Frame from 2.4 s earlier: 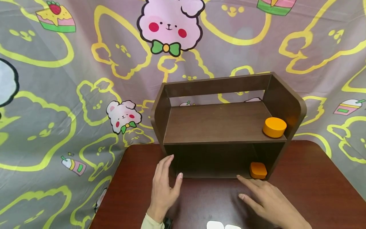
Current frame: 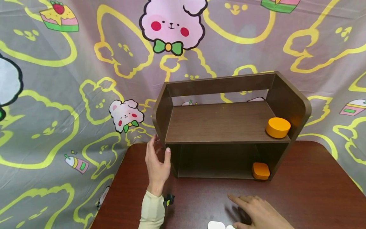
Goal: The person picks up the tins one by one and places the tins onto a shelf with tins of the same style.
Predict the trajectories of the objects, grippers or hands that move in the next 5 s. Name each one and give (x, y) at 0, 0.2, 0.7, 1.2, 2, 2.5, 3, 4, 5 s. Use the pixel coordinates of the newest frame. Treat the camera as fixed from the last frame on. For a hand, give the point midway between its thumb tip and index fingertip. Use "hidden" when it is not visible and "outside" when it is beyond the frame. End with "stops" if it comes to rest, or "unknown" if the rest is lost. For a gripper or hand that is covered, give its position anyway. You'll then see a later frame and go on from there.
gold square tin: (231, 227) (231, 227) (231, 227) (231, 227) (235, 224) (235, 224) (235, 224) (235, 223) (236, 217)
right hand: (231, 212) (231, 217) (232, 224) (231, 226) outside (231, 228) outside outside (237, 222)

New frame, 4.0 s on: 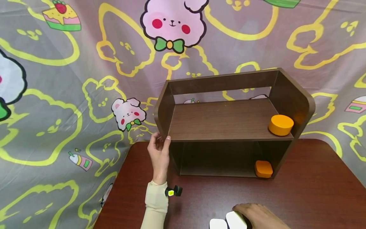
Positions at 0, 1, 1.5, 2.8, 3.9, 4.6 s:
gold square tin: (237, 221) (238, 215) (239, 200) (240, 177) (238, 167) (238, 166)
left hand: (166, 135) (167, 143) stops
right hand: (233, 228) (239, 220) (239, 204) (240, 179) (239, 169) (239, 169)

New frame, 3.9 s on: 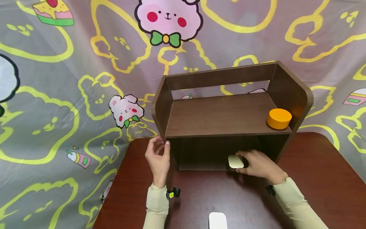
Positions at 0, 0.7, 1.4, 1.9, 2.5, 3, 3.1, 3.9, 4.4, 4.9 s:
right hand: (238, 164) (237, 164) (237, 163) (237, 162) (237, 161) (239, 159) (238, 160) (232, 173) (227, 182) (220, 194)

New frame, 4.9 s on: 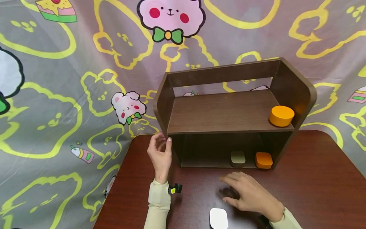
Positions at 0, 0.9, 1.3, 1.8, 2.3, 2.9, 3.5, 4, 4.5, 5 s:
dark silver square tin: (218, 219) (218, 219) (218, 219) (219, 218) (219, 217) (218, 213) (218, 211) (218, 210) (219, 207) (220, 200)
right hand: (221, 190) (215, 207) (214, 214) (216, 217) (217, 220) (217, 218) (218, 216) (219, 215) (220, 211) (220, 205)

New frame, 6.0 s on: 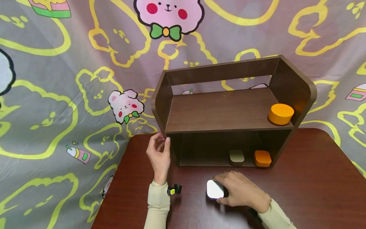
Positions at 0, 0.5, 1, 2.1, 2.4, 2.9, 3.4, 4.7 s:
dark silver square tin: (216, 190) (216, 185) (213, 182) (205, 175) (204, 172) (201, 167) (201, 164) (198, 159)
right hand: (215, 193) (215, 189) (212, 184) (204, 177) (202, 174) (200, 169) (200, 167) (198, 162)

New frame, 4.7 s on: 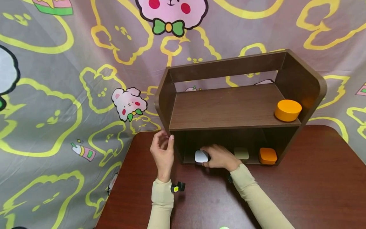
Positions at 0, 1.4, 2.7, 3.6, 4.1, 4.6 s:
dark silver square tin: (202, 157) (194, 154) stops
right hand: (202, 159) (193, 155) (200, 154) (209, 174) (216, 181) (219, 194)

